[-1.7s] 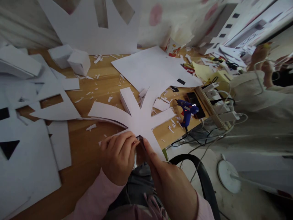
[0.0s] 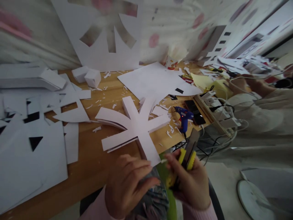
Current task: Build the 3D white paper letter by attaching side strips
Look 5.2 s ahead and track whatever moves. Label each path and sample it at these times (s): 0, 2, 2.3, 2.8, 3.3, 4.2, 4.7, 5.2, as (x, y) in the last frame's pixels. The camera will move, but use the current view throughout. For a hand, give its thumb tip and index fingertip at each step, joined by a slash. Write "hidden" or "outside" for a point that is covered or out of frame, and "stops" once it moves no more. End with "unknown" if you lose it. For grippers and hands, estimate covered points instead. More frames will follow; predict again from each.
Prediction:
3D white paper letter: (139, 127) (139, 127) (138, 125) (130, 125) (130, 123) (131, 124) (132, 123) (131, 127)
yellow utility knife: (183, 160) (181, 112) (161, 106) (168, 110) stops
blue hot glue gun: (184, 116) (184, 116) (184, 116) (184, 115) (203, 125) (178, 157) (168, 148) (171, 142)
right hand: (167, 153)/(173, 154) (172, 120)/(183, 111) (167, 108)/(167, 109) (177, 121)/(190, 120) (190, 121)/(185, 123) (159, 154)/(163, 151) (153, 151)/(160, 144) (156, 143)/(163, 138)

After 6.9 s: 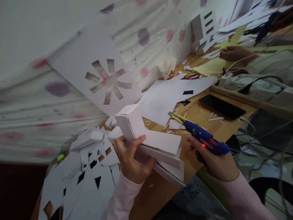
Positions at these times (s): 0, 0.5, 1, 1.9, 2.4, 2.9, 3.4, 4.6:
3D white paper letter: (144, 145) (140, 150) (127, 154) (134, 166) (128, 152) (126, 152) (122, 154) (119, 149)
blue hot glue gun: (205, 139) (190, 147) (180, 130) hidden hidden hidden (178, 136) (178, 136)
left hand: (151, 151)/(145, 137) (148, 161)/(140, 145) (138, 158)/(105, 149) (142, 172)/(105, 145) (141, 163)/(136, 148) (141, 159)/(133, 147) (138, 159)/(131, 147) (135, 160)/(131, 153)
right hand: (188, 137)/(191, 141) (174, 145)/(173, 136) (174, 130)/(182, 129) (123, 155)/(126, 152) unknown

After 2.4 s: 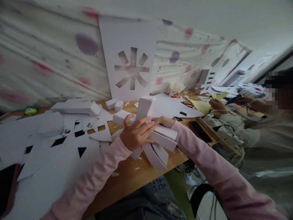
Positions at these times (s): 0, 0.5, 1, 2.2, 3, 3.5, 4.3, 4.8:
3D white paper letter: (147, 130) (144, 130) (142, 129) (140, 125) (134, 128) (133, 132) (132, 131) (135, 134)
left hand: (157, 141)/(157, 129) (159, 138)/(157, 127) (156, 137)/(155, 127) (152, 138)/(152, 131) (149, 143)/(151, 139) (147, 147)/(148, 139) (150, 142)/(139, 113) (128, 124)/(116, 108)

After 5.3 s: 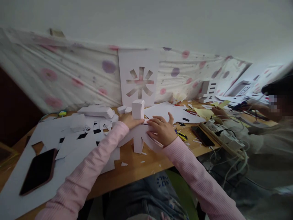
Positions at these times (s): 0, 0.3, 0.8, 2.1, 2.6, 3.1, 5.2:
3D white paper letter: (138, 129) (138, 128) (138, 129) (146, 134) (146, 147) (146, 146) (151, 144)
right hand: (148, 131)/(147, 123) (152, 126)/(147, 123) (147, 128)/(144, 122) (158, 136)/(163, 128) (159, 150)/(161, 143) (157, 149)/(156, 143) (161, 138)/(159, 141)

